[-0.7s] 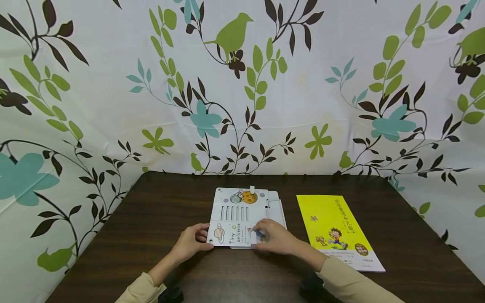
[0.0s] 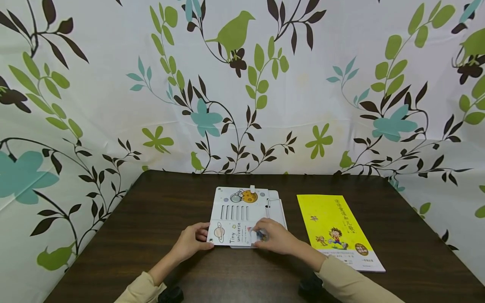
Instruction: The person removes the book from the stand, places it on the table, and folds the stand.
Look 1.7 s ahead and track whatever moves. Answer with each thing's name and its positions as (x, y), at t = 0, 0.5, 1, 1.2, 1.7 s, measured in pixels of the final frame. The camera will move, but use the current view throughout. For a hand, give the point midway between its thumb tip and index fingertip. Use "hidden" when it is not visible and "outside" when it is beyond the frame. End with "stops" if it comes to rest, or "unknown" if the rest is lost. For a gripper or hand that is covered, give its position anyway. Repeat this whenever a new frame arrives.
right hand: (251, 244) (248, 225) (254, 205) (253, 198) (253, 190)

